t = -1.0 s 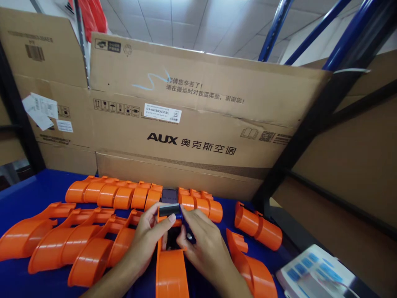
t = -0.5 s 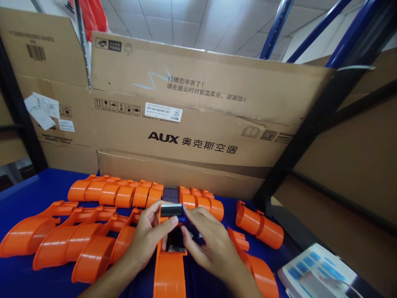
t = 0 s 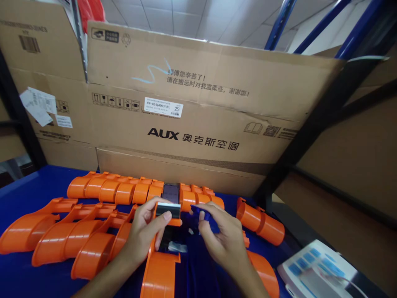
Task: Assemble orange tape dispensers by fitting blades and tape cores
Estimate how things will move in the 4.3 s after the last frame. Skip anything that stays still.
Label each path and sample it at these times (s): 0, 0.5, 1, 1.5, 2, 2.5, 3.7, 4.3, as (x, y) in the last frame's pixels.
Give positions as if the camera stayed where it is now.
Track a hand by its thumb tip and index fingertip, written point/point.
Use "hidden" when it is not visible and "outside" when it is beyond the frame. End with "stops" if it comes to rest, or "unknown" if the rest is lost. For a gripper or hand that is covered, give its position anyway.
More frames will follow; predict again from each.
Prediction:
black dispenser pressure plate: (168, 213) (168, 216) (169, 215) (173, 217) (186, 214) (177, 243) (178, 249) (178, 249)
serrated metal blade: (169, 204) (169, 209) (170, 207) (174, 209) (170, 204) (165, 204) (183, 213) (198, 201)
left hand: (171, 211)/(172, 212) (170, 215)/(171, 212) (172, 213)/(171, 215) (176, 214)/(177, 213) (162, 201)/(168, 212) (158, 201)/(166, 208) (176, 208)/(174, 205) (166, 205)/(165, 206)
right hand: (200, 214)/(192, 211) (184, 231)/(182, 237) (186, 236)/(185, 242) (191, 220)/(183, 208) (195, 218)/(189, 211) (189, 241)/(183, 236) (189, 213)/(188, 215) (206, 204)/(206, 209)

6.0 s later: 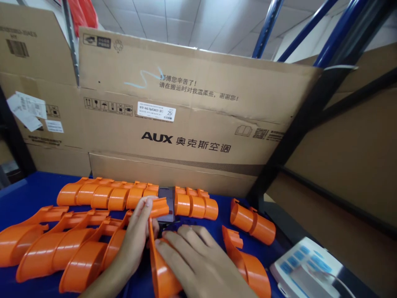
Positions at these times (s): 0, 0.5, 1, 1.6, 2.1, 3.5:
orange tape dispenser body: (163, 257) (225, 196) (226, 205) (224, 214) stops
left hand: (151, 199)/(156, 207) (155, 202)/(160, 203) (156, 203)/(161, 204) (156, 203)/(162, 204) (157, 202)/(162, 205) (165, 210)/(168, 201)
right hand: (165, 285)/(157, 244) (228, 206)/(224, 185) (231, 216)/(223, 194) (243, 228)/(239, 204) (247, 219)/(235, 200) (186, 202)/(185, 207)

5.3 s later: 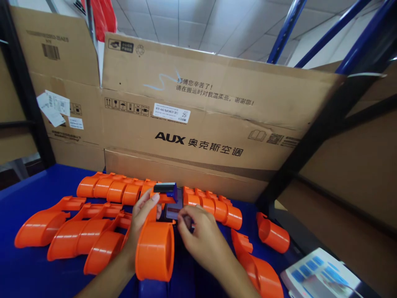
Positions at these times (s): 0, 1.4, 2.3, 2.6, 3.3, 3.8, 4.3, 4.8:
orange tape dispenser body: (155, 240) (179, 253) (179, 255) (178, 255) (179, 261) (173, 261) (174, 263) (175, 264)
blue plastic side clip: (173, 195) (193, 211) (194, 217) (196, 226) (196, 222) (206, 212) (203, 222) hidden
black dispenser pressure plate: (164, 189) (185, 204) (180, 208) (179, 207) (182, 214) (180, 213) (180, 214) (181, 217)
serrated metal blade: (165, 184) (186, 198) (180, 202) (180, 202) (182, 208) (180, 207) (181, 207) (182, 210)
left hand: (159, 195)/(157, 198) (183, 208)/(181, 198) (187, 211)/(183, 206) (185, 209)/(182, 208) (185, 211)/(184, 213) (183, 210)/(180, 214) (183, 212)/(179, 214) (185, 214)/(183, 213)
right hand: (181, 216)/(179, 223) (195, 214)/(193, 201) (194, 221)/(187, 204) (195, 219)/(186, 201) (194, 225)/(189, 213) (207, 211)/(203, 212) (205, 221)/(196, 219) (206, 215)/(196, 209)

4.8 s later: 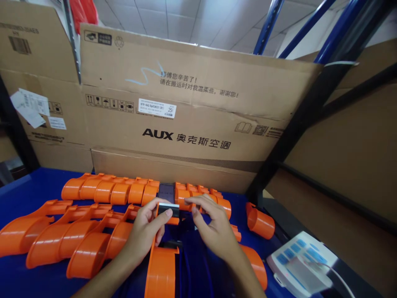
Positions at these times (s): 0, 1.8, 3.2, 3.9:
orange tape dispenser body: (161, 259) (146, 250) (152, 253) (159, 250)
serrated metal blade: (169, 205) (156, 198) (176, 233) hidden
left hand: (171, 209)/(171, 208) (152, 200)/(158, 198) (161, 202)/(159, 203) (153, 193)/(152, 201)

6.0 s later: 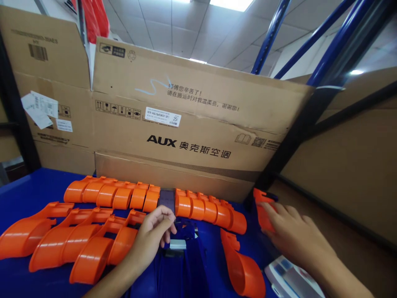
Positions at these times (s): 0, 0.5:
orange tape dispenser body: (229, 226) (184, 221)
left hand: (175, 213)/(175, 219) (167, 207)/(170, 198)

